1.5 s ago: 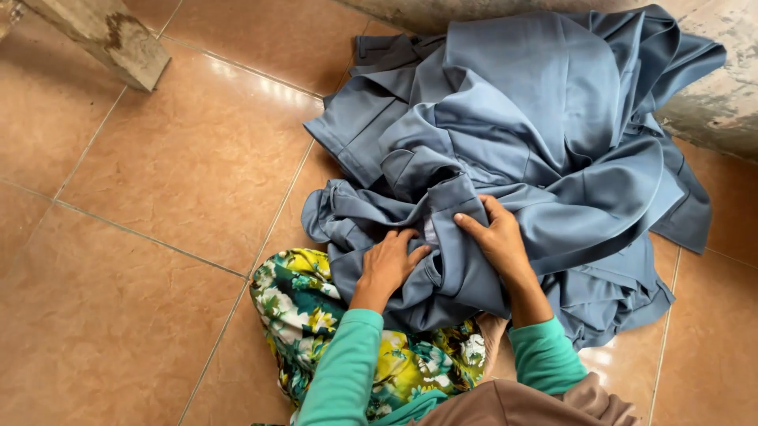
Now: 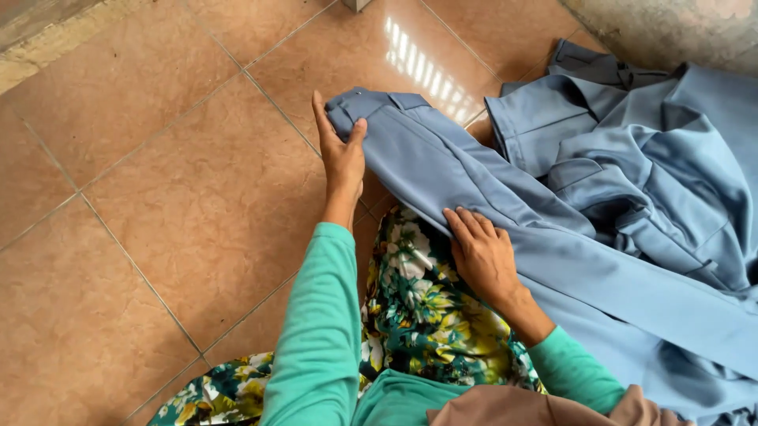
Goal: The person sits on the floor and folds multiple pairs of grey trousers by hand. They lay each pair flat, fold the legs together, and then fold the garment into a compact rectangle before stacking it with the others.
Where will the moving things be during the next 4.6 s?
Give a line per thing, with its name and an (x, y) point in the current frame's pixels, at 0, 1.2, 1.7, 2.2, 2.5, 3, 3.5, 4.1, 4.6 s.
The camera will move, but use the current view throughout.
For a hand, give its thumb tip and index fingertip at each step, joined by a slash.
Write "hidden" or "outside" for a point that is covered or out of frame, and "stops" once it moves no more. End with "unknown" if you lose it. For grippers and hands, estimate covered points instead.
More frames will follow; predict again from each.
grey-blue trousers: (521, 237) (334, 204) (327, 201) (327, 197) (305, 211) (216, 270) (222, 261) (142, 288) (157, 284)
left hand: (362, 118)/(313, 92) (146, 315)/(136, 339) (235, 265)/(252, 269) (260, 259)/(274, 257) (190, 281)/(210, 298) (181, 334)/(210, 340) (202, 279)/(234, 266) (61, 310)/(102, 283) (76, 366)/(102, 345)
right hand: (453, 238)/(447, 210) (293, 264)/(280, 266) (319, 250)/(310, 233) (328, 262)/(322, 255) (325, 247)/(324, 248) (265, 288)/(270, 288) (300, 251)/(287, 246) (312, 225)/(296, 216) (314, 245)/(310, 250)

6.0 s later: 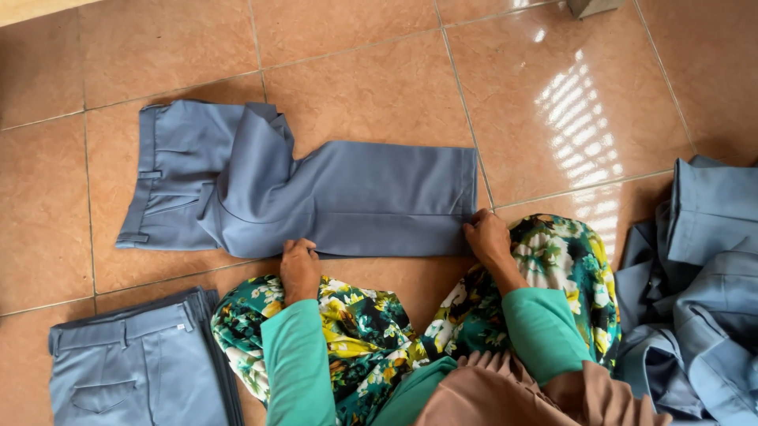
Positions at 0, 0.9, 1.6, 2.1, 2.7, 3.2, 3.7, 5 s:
grey-blue trousers: (296, 195) (304, 195) (310, 193) (311, 187) (307, 188) (307, 197) (377, 178) (337, 173)
left hand: (312, 253)/(312, 251) (338, 266)/(339, 266) (333, 265)/(339, 270) (435, 200)/(428, 176) (441, 208)/(435, 182) (358, 222)/(342, 205) (481, 207)/(469, 188) (381, 193)/(370, 162)
right hand: (466, 225)/(473, 221) (484, 194)/(495, 189) (484, 194)/(495, 189) (488, 198)/(494, 186) (484, 199)/(493, 186) (487, 195)/(492, 185) (591, 155)/(583, 135) (391, 198)/(387, 174)

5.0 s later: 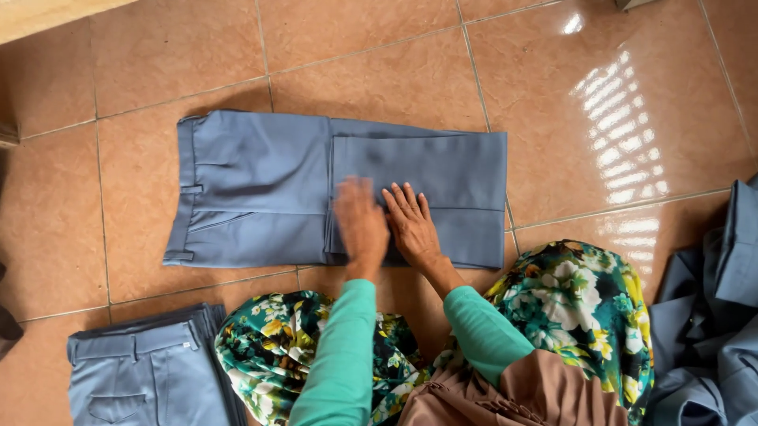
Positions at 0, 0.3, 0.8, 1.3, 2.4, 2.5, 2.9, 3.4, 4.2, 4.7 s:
grey-blue trousers: (332, 189) (333, 188) (329, 190) (331, 191) (385, 212) (378, 215) (373, 213) (419, 195) (409, 195) (406, 199)
left hand: (378, 209)/(367, 178) (391, 210)/(380, 185) (389, 213)/(375, 189) (380, 219)/(368, 196) (423, 273)/(442, 269) (424, 269)/(443, 266) (430, 273)/(448, 272) (350, 254)/(342, 243) (383, 234)/(368, 209) (384, 233)/(369, 209)
right hand: (388, 216)/(384, 190) (464, 201)/(479, 177) (446, 200)/(457, 173) (492, 213)/(515, 191) (420, 208)/(447, 172) (376, 219)/(387, 187) (410, 251)/(410, 227) (475, 218)/(460, 194) (383, 246)/(381, 220) (472, 147)/(475, 127)

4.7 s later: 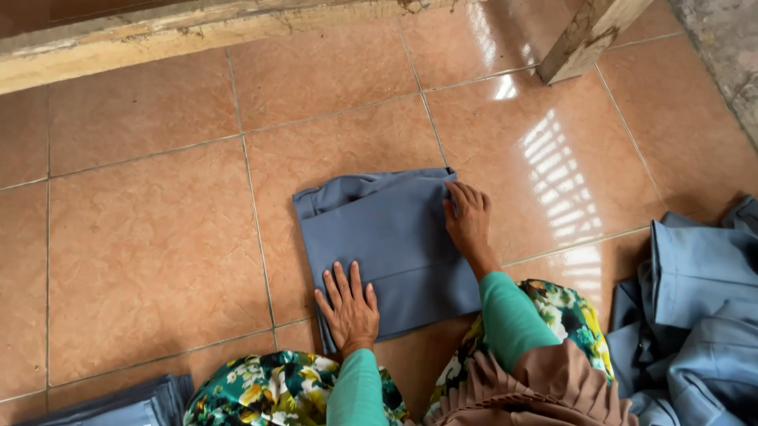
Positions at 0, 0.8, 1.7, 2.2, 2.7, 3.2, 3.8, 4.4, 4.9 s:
grey-blue trousers: (388, 251) (392, 247) (393, 249) (386, 247) (388, 249) (390, 251) (392, 249) (393, 259) (352, 282)
left hand: (370, 286)/(355, 262) (365, 285)/(353, 260) (365, 284)/(354, 259) (365, 285)/(354, 261) (366, 287)/(354, 262) (368, 287)/(354, 265) (344, 290)/(305, 283) (350, 296)/(315, 295) (305, 325)/(307, 310)
right hand: (445, 201)/(446, 184) (452, 179)/(446, 172) (443, 179)/(443, 169) (409, 228)/(410, 203) (404, 268)/(410, 239) (429, 280)/(443, 252) (429, 270)/(437, 239) (413, 351)/(407, 285) (430, 327)/(401, 285)

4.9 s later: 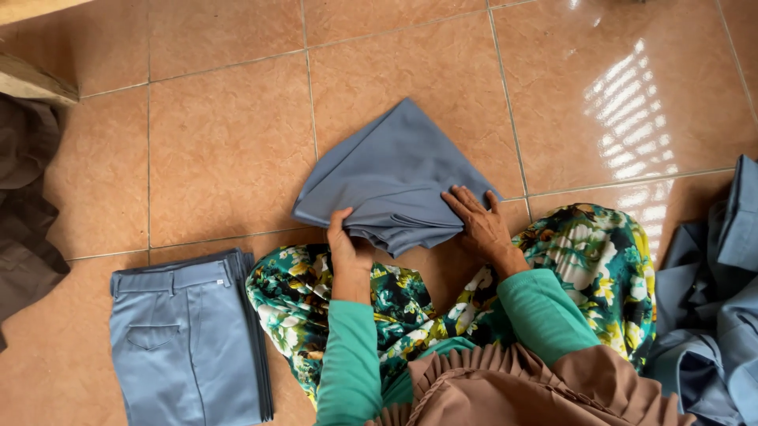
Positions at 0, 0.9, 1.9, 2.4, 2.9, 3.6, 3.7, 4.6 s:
grey-blue trousers: (397, 180) (401, 161) (409, 170) (409, 172) (404, 174) (368, 217) (334, 224) (167, 366)
left hand: (350, 206)/(353, 201) (394, 212)/(411, 221) (391, 192)/(382, 170) (440, 258)/(443, 268) (422, 228)/(410, 240) (322, 255)/(322, 254) (279, 268)/(274, 260) outside
right hand: (466, 236)/(443, 193) (456, 198)/(461, 182) (452, 195)/(469, 167) (451, 194)/(468, 168) (470, 195)/(495, 167) (459, 164)/(466, 166) (422, 152)/(426, 150) (210, 294)/(203, 256)

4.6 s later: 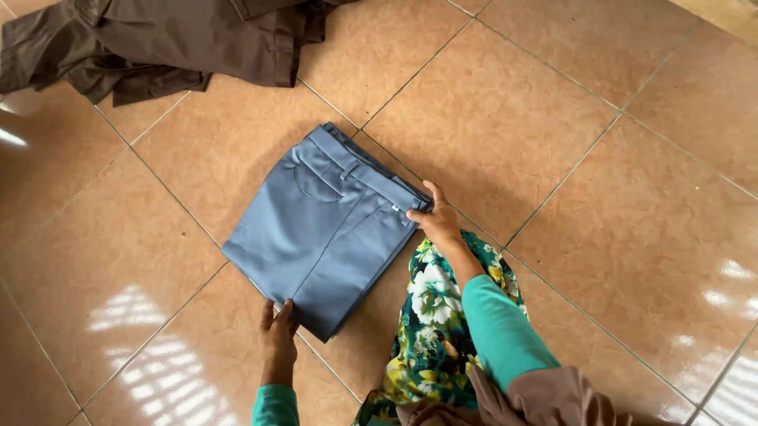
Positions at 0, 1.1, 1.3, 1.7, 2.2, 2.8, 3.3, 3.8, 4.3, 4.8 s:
left hand: (288, 302)/(279, 291) (395, 208)/(372, 185) (436, 204)/(415, 178) (492, 206)/(474, 179) (594, 263)/(579, 232) (714, 359)/(701, 319) outside outside outside outside
right hand: (408, 213)/(424, 180) (414, 211)/(421, 180) (444, 210)/(453, 180) (489, 218)/(509, 189) (590, 273)/(618, 255) (706, 362)/(742, 355) outside outside outside outside

